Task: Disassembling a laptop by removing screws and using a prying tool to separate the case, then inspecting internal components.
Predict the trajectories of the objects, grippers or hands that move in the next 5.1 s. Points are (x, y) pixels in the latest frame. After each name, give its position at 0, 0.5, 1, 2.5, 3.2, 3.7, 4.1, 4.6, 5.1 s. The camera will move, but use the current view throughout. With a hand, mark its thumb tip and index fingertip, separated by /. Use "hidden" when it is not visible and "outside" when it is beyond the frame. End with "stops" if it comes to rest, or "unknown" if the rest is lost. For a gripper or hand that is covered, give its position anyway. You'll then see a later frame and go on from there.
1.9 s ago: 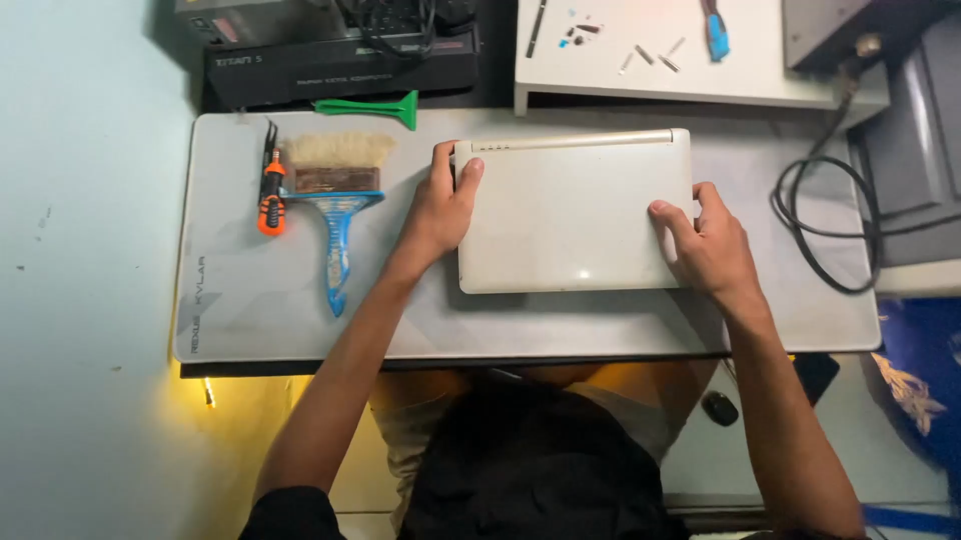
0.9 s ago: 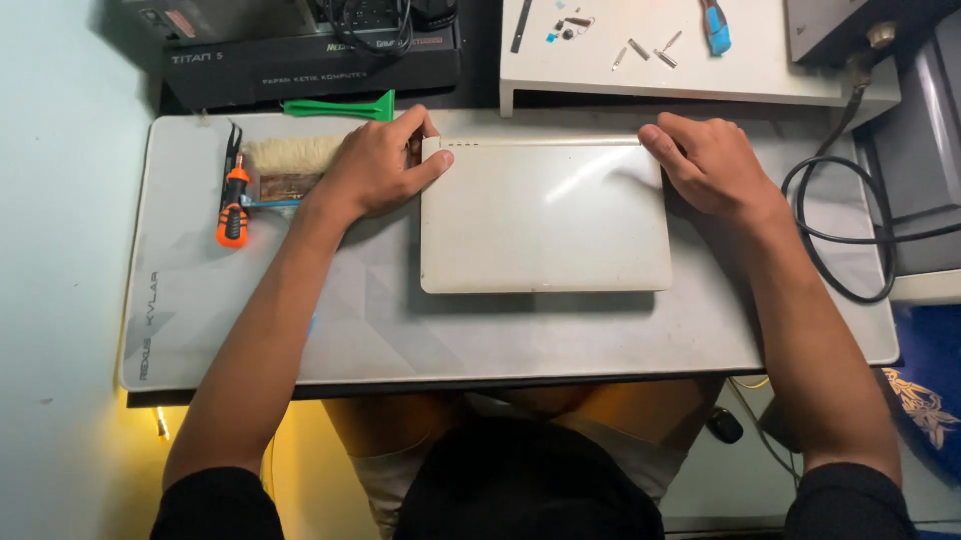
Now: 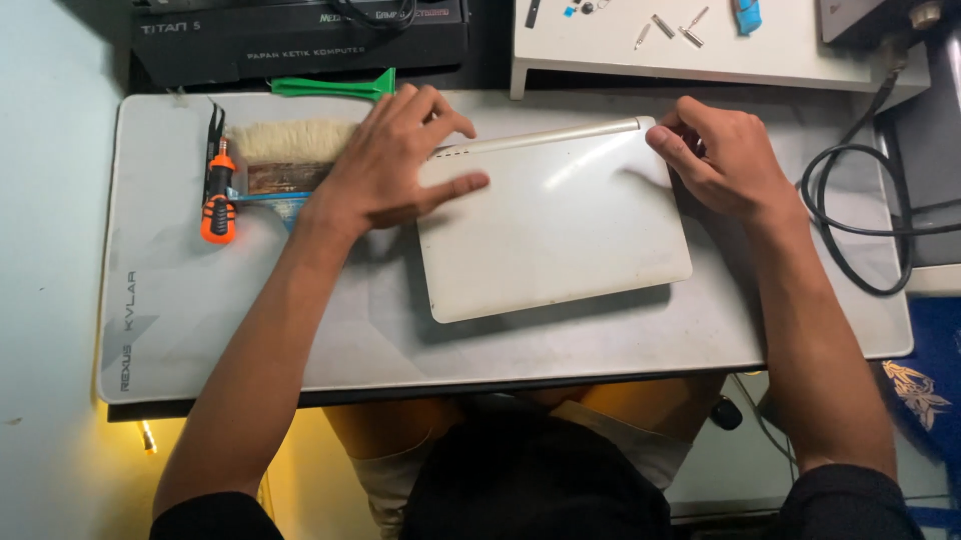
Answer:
white Acer laptop: (548, 220) (555, 221) (549, 223) (516, 234) (543, 232) (544, 233) (545, 243) stops
blue-handled paintbrush: (285, 192) (285, 192) (285, 192) (285, 192) (285, 192) (285, 192) (285, 192) (484, 294) (392, 169)
left hand: (484, 180)/(467, 139) (523, 330)/(570, 179) (521, 286)/(552, 184) (442, 322)/(423, 153) (495, 282)/(440, 194) (549, 188)/(523, 102) (349, 247)/(269, 202) (432, 348)/(472, 306) (320, 155)/(379, 138)
right hand: (658, 132)/(676, 146) (626, 168)/(635, 124) (622, 176)/(642, 135) (557, 317)/(523, 200) (561, 246)/(568, 191) (603, 215)/(601, 168) (603, 214)/(609, 182) (485, 278)/(455, 235) (418, 213)/(417, 173)

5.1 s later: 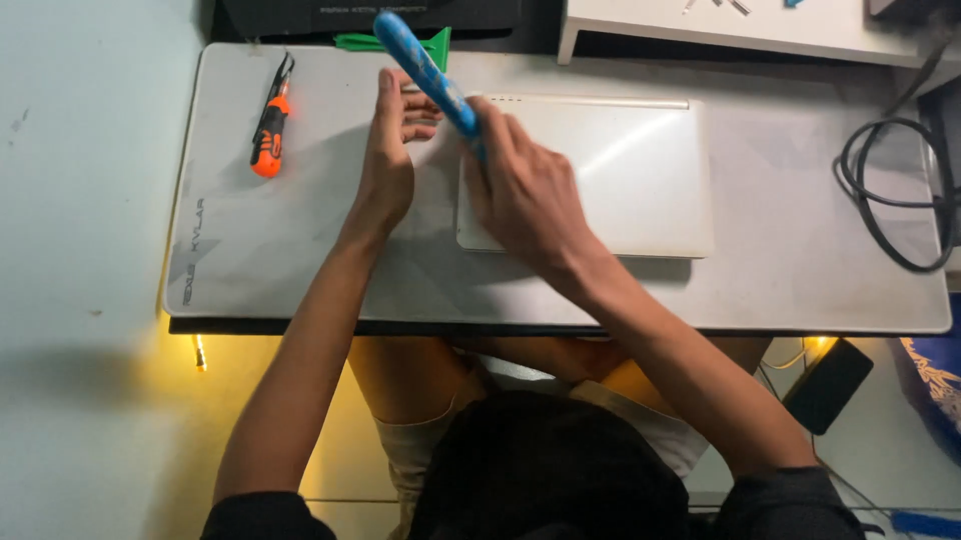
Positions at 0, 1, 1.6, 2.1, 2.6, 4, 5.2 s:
white Acer laptop: (586, 177) (595, 175) (591, 176) (579, 202) (279, 196) stops
blue-handled paintbrush: (447, 102) (476, 228) (815, 189) (752, 173) (776, 225) (410, 146) (659, 186)
orange and black screwdriver: (270, 135) (270, 135) (270, 135) (270, 135) (273, 116) (312, 286) (551, 140)
black curved tweezers: (281, 79) (281, 79) (281, 79) (281, 79) (282, 77) (308, 226) hidden
left hand: (385, 81)/(434, 82) (454, 153)/(487, 112) (520, 263)/(541, 167) (547, 302)/(522, 200) (309, 123)/(250, 101) (301, 269)/(285, 260) (591, 177)/(604, 126)
right hand: (467, 148)/(470, 109) (506, 245)/(472, 147) (773, 198)/(798, 165) (729, 185)/(744, 142) (752, 172)/(759, 211) (353, 108)/(381, 101) (701, 181)/(735, 149)

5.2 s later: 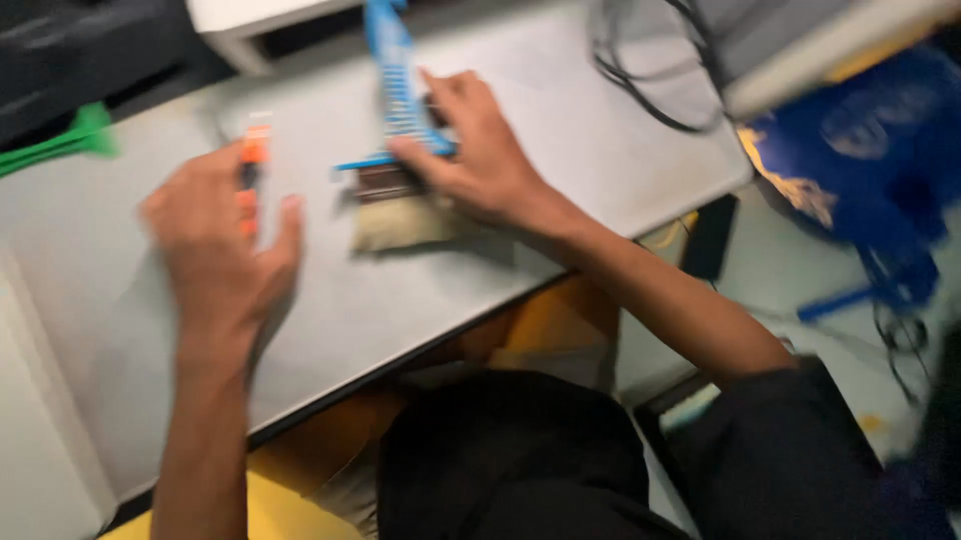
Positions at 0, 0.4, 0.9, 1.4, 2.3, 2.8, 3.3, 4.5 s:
blue-handled paintbrush: (399, 150) (394, 140) (394, 140) (394, 140) (446, 56) (475, 51) (480, 50) (470, 99)
orange and black screwdriver: (251, 177) (267, 166) (286, 152) (304, 140) stops
blue HP laptop: hidden outside (908, 506) (901, 443) (247, 413) (281, 316) (293, 297) (315, 294)
left hand: (296, 204)/(262, 150) (703, 393)/(712, 359) (856, 510)/(828, 454) (801, 435)/(770, 385) (251, 329)/(268, 298) (273, 247)/(268, 174) (293, 228)/(266, 220) (204, 211)/(189, 217)
right hand: (403, 144)/(418, 86) (818, 407)/(855, 382) (876, 520)/(874, 539) (850, 463)/(908, 460) (419, 66)/(437, 32) (466, 37)/(496, 18) (475, 36)/(503, 17) (474, 87)/(499, 56)

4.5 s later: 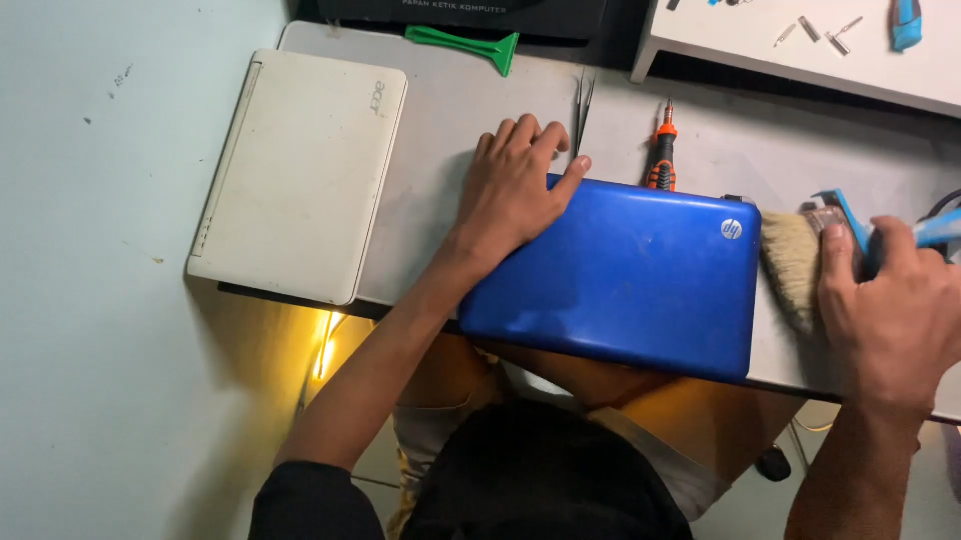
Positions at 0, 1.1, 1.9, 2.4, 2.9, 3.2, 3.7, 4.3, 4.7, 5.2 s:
blue-handled paintbrush: (848, 240) (919, 222) stops
orange and black screwdriver: (662, 153) (755, 90) (675, 184) (681, 174) (716, 112) (728, 97) (785, 122) (777, 125) (793, 132) (793, 132)
black curved tweezers: (580, 116) (595, 82) (477, 83) stops
blue HP laptop: (611, 278) (612, 276) (613, 275) (623, 264) (640, 199) (633, 202) (645, 204) (634, 205) (684, 163) (691, 206)
left hand: (581, 161)/(559, 155) (577, 92)/(578, 86) (482, 124)/(483, 106) (381, 386)/(384, 388) (389, 384)/(402, 403) (356, 361)/(368, 406) (647, 208)/(624, 161) (654, 135)/(605, 126) (717, 123)/(631, 90) (537, 200)/(578, 191)
right hand: (842, 230)/(877, 224) (748, 89)/(764, 83) (629, 223)/(658, 184) (637, 220)/(660, 177) (658, 137)/(701, 109) (683, 94)/(713, 98) (747, 117)/(762, 117) (774, 128)/(780, 135) (801, 176)/(777, 133) (791, 290)/(729, 193)

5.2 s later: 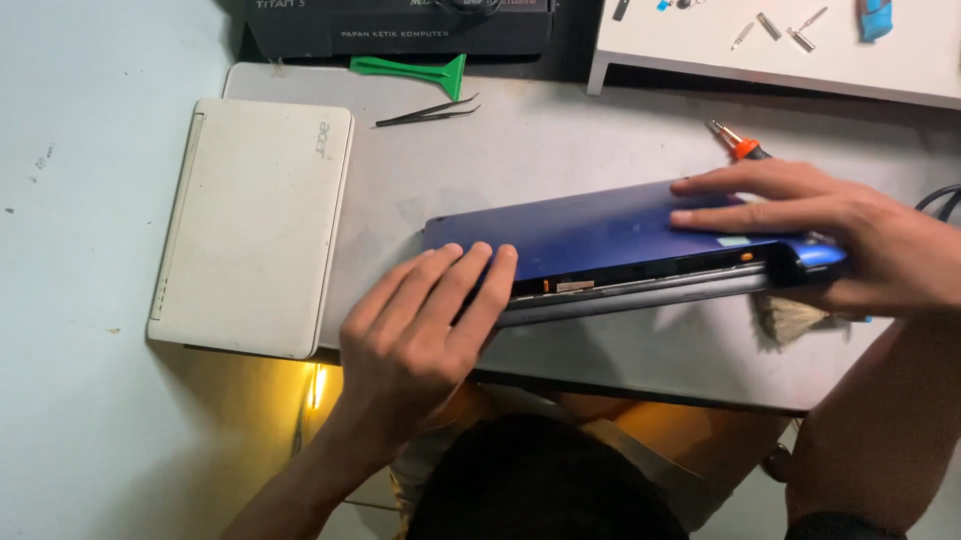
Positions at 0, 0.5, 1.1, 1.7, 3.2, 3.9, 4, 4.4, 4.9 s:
blue HP laptop: (631, 252) (563, 260) (533, 262) (511, 257) (569, 251) (557, 235) (557, 236) (562, 247) (566, 253)
green plastic prying tool: (410, 71) (410, 71) (410, 71) (471, 41) (690, 93) (631, 148) (638, 135) (622, 135) (619, 128)
left hand: (467, 259)/(510, 247) (454, 285)/(499, 267) (518, 305)/(484, 225) (506, 313)/(478, 239) (553, 185)/(536, 151) (511, 171)/(518, 166) (509, 173)/(517, 166) (501, 178)/(518, 168) (495, 179)/(520, 166)
right hand: (758, 318)/(683, 222) (627, 274)/(628, 178) (480, 107)/(469, 97) (482, 93)/(516, 87) (623, 120)/(627, 131) (592, 178)/(597, 174) (596, 173)/(597, 171) (585, 174)/(593, 173) (582, 175)/(584, 171)

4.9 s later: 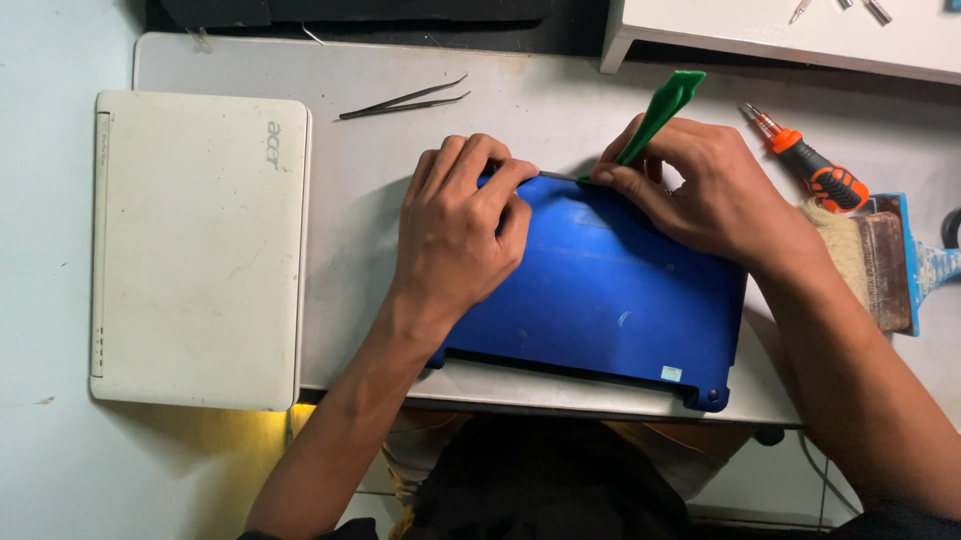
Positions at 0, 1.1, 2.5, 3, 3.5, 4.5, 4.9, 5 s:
blue HP laptop: (589, 287) (600, 314) (591, 328) (601, 326) (601, 326) (593, 332) stops
green plastic prying tool: (649, 125) (666, 129) (600, 115) (655, 151) (636, 135) (576, 108) (571, 97) (566, 95)
left hand: (499, 189)/(530, 175) (540, 189)/(551, 193) (482, 150)/(508, 155) (509, 143)/(510, 162) (508, 142)/(511, 161) (475, 135)/(482, 144) (466, 138)/(481, 148) (468, 139)/(481, 148)
right hand: (601, 179)/(602, 171) (598, 177)/(621, 203) (544, 169)/(567, 186) (587, 199)/(598, 210) (568, 188)/(579, 202) (527, 169)/(532, 173) (533, 166)/(532, 169) (523, 163)/(537, 174)

